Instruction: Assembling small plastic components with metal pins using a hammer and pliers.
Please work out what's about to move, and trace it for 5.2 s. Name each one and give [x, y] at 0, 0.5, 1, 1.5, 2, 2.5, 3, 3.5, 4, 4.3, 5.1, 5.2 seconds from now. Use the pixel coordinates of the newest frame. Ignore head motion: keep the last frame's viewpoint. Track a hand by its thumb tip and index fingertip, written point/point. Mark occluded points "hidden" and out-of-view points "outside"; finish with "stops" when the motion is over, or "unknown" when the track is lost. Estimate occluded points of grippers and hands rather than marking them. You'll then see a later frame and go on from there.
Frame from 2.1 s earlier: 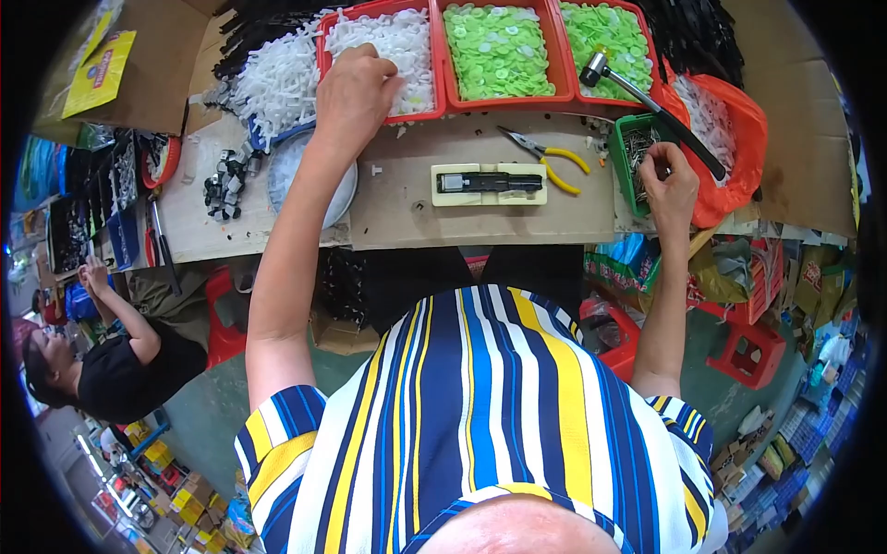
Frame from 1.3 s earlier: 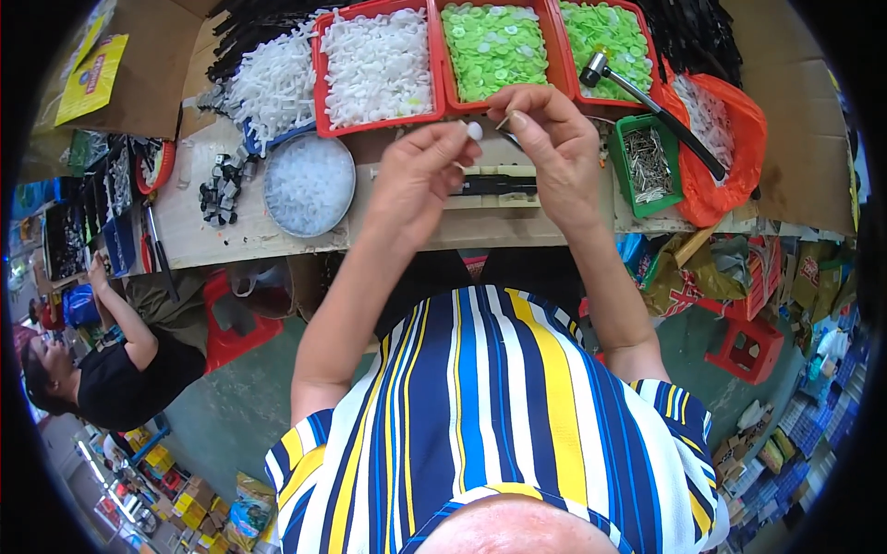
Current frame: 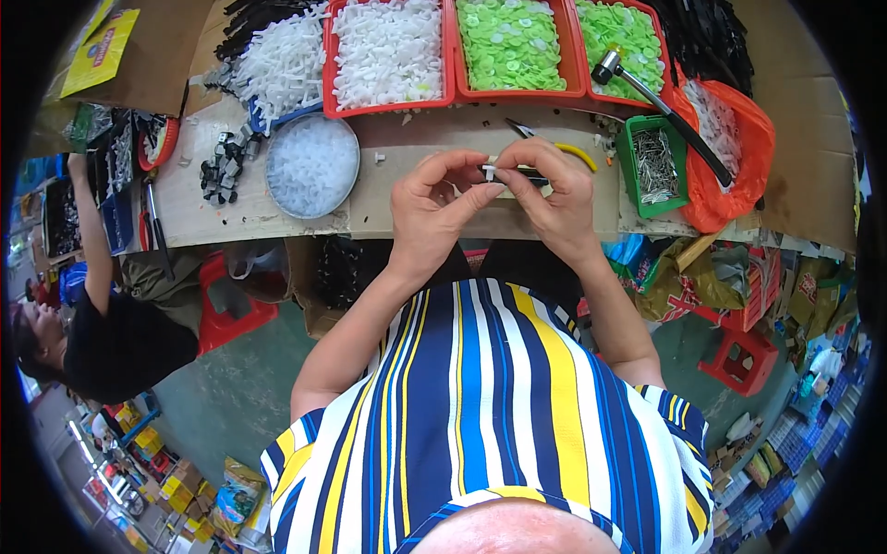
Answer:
left hand: [495, 191]/[485, 160] [463, 197]/[461, 170] [472, 205]/[480, 182] [474, 201]/[480, 179] [475, 201]/[481, 181] [468, 204]/[474, 181] [466, 207]/[477, 182] [475, 199]/[478, 165] [472, 205]/[477, 179] [473, 205]/[479, 181] [483, 175]/[481, 159] [490, 131]/[487, 117]
right hand: [502, 173]/[506, 162] [490, 176]/[495, 166] [493, 174]/[496, 166] [493, 176]/[494, 162] [512, 178]/[514, 168] [490, 173]/[494, 168] [492, 175]/[495, 167] [489, 181]/[494, 172] [489, 175]/[492, 165] [489, 175]/[491, 168] [656, 165]/[660, 155] [656, 162]/[657, 155]

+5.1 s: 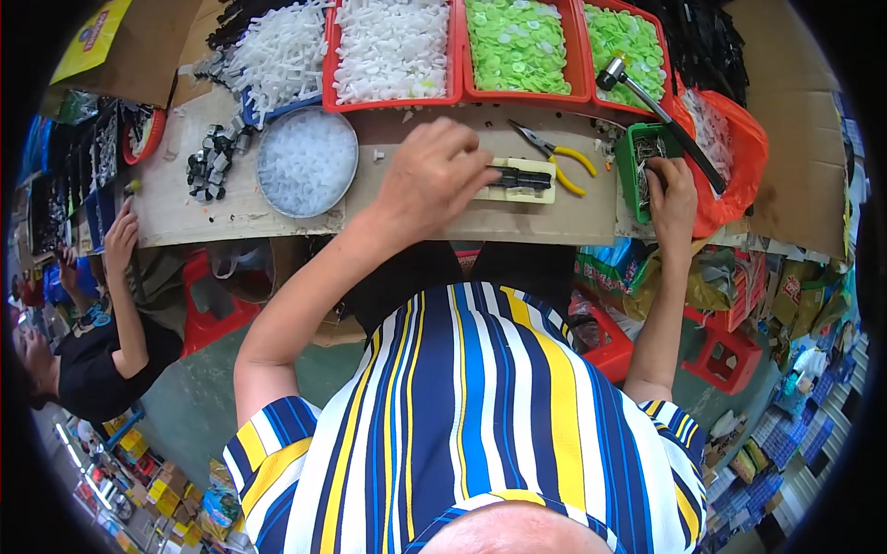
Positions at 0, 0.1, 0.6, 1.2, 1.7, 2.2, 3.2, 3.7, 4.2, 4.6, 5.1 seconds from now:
green plastic gear: hidden hidden hidden [530, 125] [531, 124] [519, 169] hidden hidden hidden [489, 178] [489, 178]
left hand: [486, 176]/[484, 160] [495, 133]/[493, 118] [483, 56]/[477, 54] [526, 113]/[526, 111] [525, 130]/[523, 121] [511, 168]/[508, 144] [470, 201]/[481, 182] [466, 209]/[482, 185] [536, 135]/[544, 115] [601, 30]/[601, 26] [606, 40]/[609, 29]
right hand: [652, 171]/[656, 162] [652, 168]/[654, 161] [658, 169]/[659, 163] [540, 126]/[543, 112] [536, 144]/[539, 129] [525, 164]/[529, 153] [501, 189]/[497, 176] [506, 198]/[497, 172] [640, 174]/[644, 162] [639, 168]/[640, 163] [644, 144]/[650, 135]

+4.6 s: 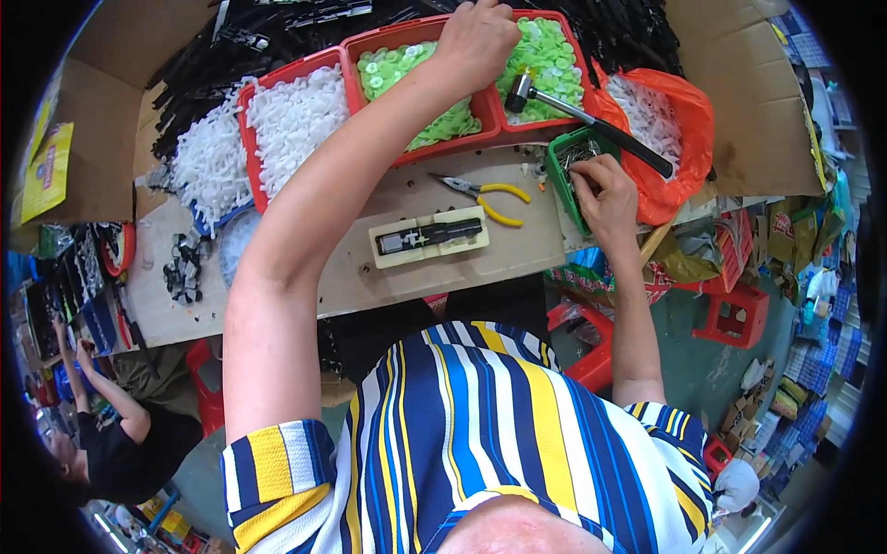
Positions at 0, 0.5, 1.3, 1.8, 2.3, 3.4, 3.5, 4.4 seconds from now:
green plastic gear: hidden hidden [473, 160] [474, 187] [440, 214] hidden hidden [431, 232]
left hand: [503, 46]/[504, 41] [505, 58]/[505, 46] [462, 166]/[463, 144] [467, 211]/[465, 172] [441, 231]/[431, 202] [410, 269]/[419, 237] [409, 272]/[421, 236] [347, 205]/[343, 194]
right hand: [577, 175]/[577, 169] [570, 154]/[574, 143] [482, 179]/[483, 168] [484, 195]/[485, 181] [455, 222]/[454, 211] [445, 243]/[431, 228] [445, 244]/[433, 228] [635, 112]/[636, 105]

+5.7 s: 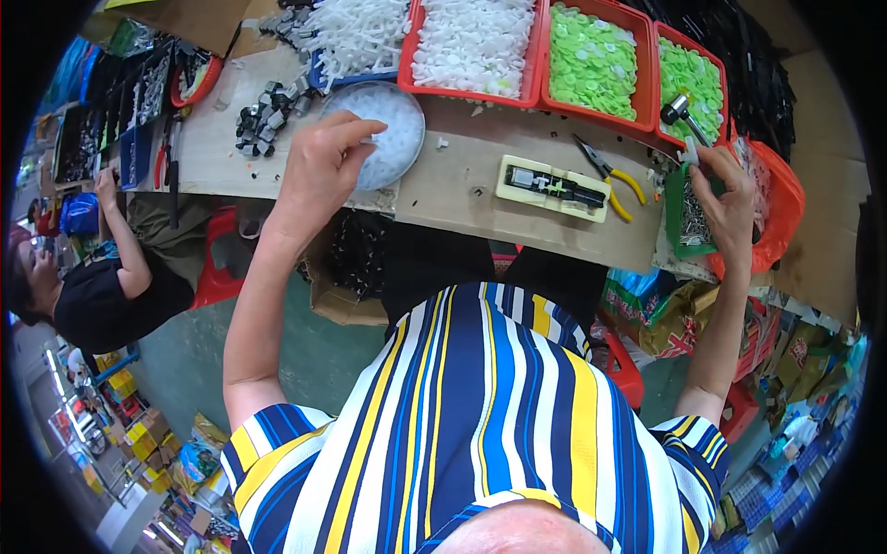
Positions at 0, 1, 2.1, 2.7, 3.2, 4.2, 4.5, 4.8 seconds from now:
long white plastic lever: [690, 152] [537, 185] [545, 179] [416, 149] [477, 155] [497, 198] [540, 203] [570, 191]
small translucent plastic sleeve: hidden [497, 171] [498, 163] [410, 175] [357, 186] [453, 191] [507, 194] [541, 183]
left hand: [368, 146]/[379, 131] [484, 167]/[482, 152] [480, 159]/[483, 146] [339, 184]/[343, 161] [349, 226]/[354, 203] [429, 201]/[428, 188] [485, 197]/[489, 186] [527, 187]/[531, 175]
right hand: [697, 168]/[695, 148] [563, 197]/[551, 176] [562, 194]/[562, 173] [439, 156]/[432, 139] [495, 167]/[491, 149] [511, 206]/[508, 193] [551, 210]/[548, 197] [578, 212]/[580, 180]

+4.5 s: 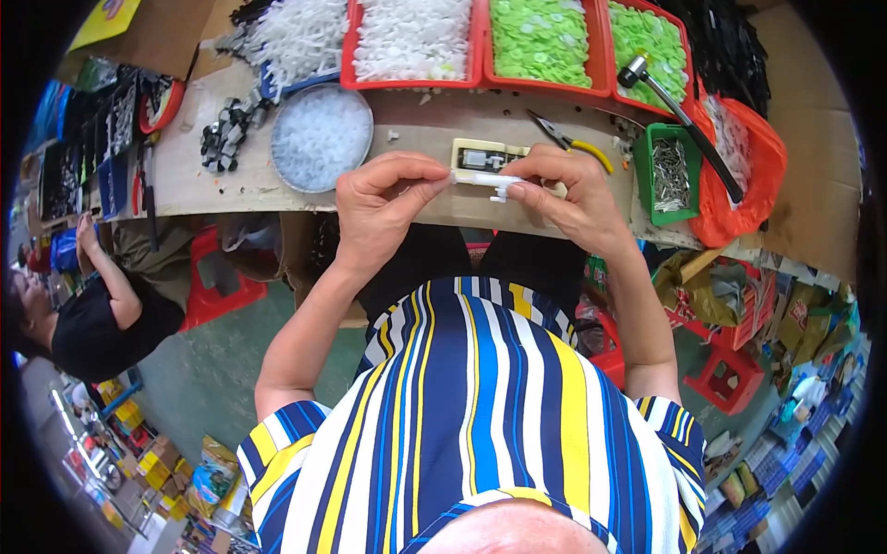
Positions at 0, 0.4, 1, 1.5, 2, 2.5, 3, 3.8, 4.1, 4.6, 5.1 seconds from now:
black plastic housing cover: hidden hidden hidden hidden hidden hidden hidden [519, 99] [537, 154] [506, 164] [523, 166]
long white plastic lever: [495, 181] [525, 166] [551, 169] [546, 168] [547, 171] [547, 168] [546, 170] [546, 170] hidden hidden hidden
small translucent plastic sleeve: [462, 177] [496, 162] hidden hidden hidden hidden hidden hidden hidden hidden hidden
left hand: [439, 183]/[442, 171] [482, 168]/[485, 155] [497, 166]/[505, 143] [515, 170]/[523, 153] [514, 175]/[525, 163] [512, 174]/[522, 159] [514, 182]/[524, 162] [485, 96]/[487, 69] [503, 159]/[500, 113] [454, 148]/[446, 118] [503, 192]/[517, 168]
right hand: [509, 188]/[505, 176] [538, 188]/[536, 154] [575, 176]/[573, 161] [560, 173]/[559, 162] [560, 173]/[566, 169] [560, 188]/[568, 172] [622, 7]/outside [549, 113]/[553, 107] [546, 175]/[552, 141] [519, 184]/[525, 155] [624, 120]/[632, 103]

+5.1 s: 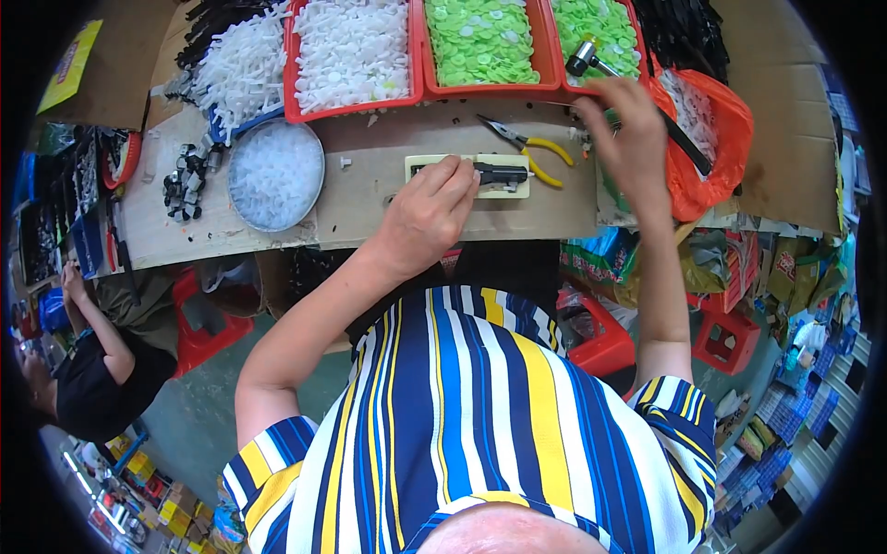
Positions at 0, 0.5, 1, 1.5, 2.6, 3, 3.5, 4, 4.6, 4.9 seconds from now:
small hammer with black handle: [660, 115] [629, 141] [549, 209] [499, 190] [559, 214] [614, 216] [563, 214] [588, 158] [635, 89] [635, 89]
black plastic housing cover: [480, 173] [480, 173] [480, 173] [480, 173] [480, 173] [480, 173] [480, 173] [480, 173] [410, 119] [501, 127]
left hand: [463, 201]/[474, 176] [462, 199]/[472, 173] [468, 199]/[476, 172] [469, 226]/[476, 190] [460, 204]/[476, 177] [463, 202]/[476, 177] [459, 197]/[475, 176] [469, 197]/[478, 177] [422, 130]/[425, 100] [529, 115]/[515, 91]
right hand: [579, 110]/[586, 91] [617, 130]/[617, 107] [540, 208]/[537, 178] [500, 191]/[484, 150] [548, 207]/[549, 178] [580, 200]/[586, 171] [554, 205]/[553, 178] [568, 150]/[573, 137] [500, 138]/[504, 135] [468, 124]/[472, 113]

